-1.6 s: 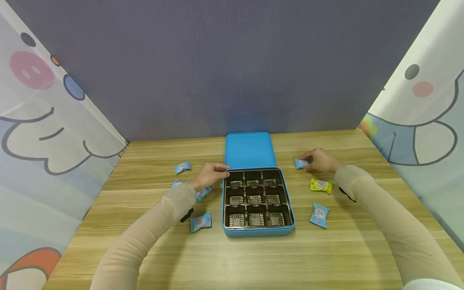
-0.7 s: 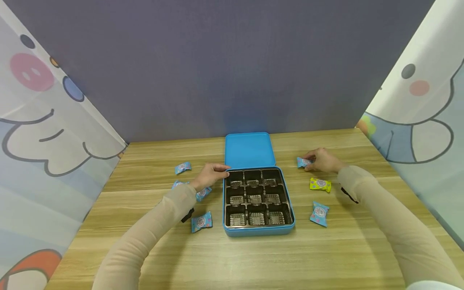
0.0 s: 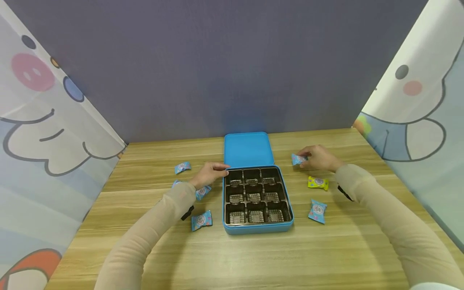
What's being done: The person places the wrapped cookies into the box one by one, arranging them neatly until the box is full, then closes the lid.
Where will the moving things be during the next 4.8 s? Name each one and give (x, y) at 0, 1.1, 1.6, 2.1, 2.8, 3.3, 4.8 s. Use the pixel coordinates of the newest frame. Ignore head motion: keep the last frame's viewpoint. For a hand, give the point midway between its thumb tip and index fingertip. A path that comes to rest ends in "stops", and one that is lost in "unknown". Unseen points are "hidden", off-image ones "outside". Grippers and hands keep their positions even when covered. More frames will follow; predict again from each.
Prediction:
blue wrapped cookie: (299, 160) (298, 157) (294, 155) (290, 155) (281, 156) (276, 159) (248, 169)
right hand: (302, 161) (301, 159) (296, 158) (290, 157) (281, 159) (277, 161) (248, 173)

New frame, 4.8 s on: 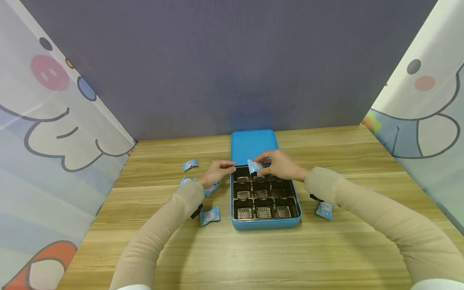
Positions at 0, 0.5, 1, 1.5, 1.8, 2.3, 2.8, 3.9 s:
blue wrapped cookie: (255, 166) (249, 166) (242, 166) (240, 171) (240, 173) stops
right hand: (255, 170) (248, 169) (241, 169) (239, 175) (239, 176) (239, 176) (239, 176) (259, 160)

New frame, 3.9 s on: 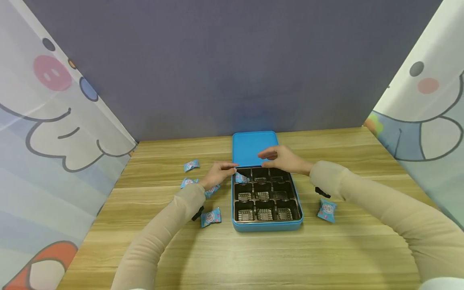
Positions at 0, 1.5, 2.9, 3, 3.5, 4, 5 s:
right hand: (260, 161) (299, 161) (324, 172) (326, 174) (328, 179) (326, 183) (329, 182)

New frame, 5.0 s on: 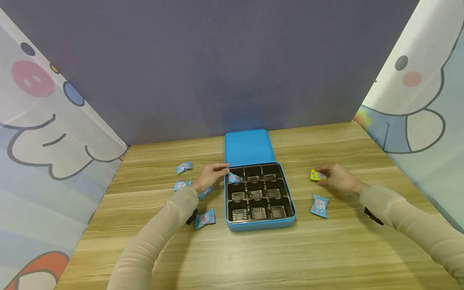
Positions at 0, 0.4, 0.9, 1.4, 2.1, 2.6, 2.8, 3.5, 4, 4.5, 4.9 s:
yellow wrapped cookie: (318, 176) (318, 175) (317, 172) (316, 170) (314, 163) (313, 162) (311, 162) (307, 160) (300, 161) (294, 161) (288, 162)
right hand: (320, 178) (320, 179) (319, 176) (319, 172) (317, 167) (316, 165) (314, 165) (309, 162) (301, 164) (294, 163) (288, 165)

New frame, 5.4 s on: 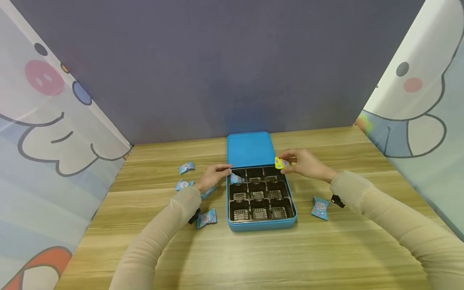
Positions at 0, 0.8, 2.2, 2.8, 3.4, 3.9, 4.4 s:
yellow wrapped cookie: (282, 164) (275, 165) (258, 169) (255, 169) (253, 172) (253, 175) (253, 177)
right hand: (281, 165) (273, 167) (255, 171) (253, 172) (251, 176) stops

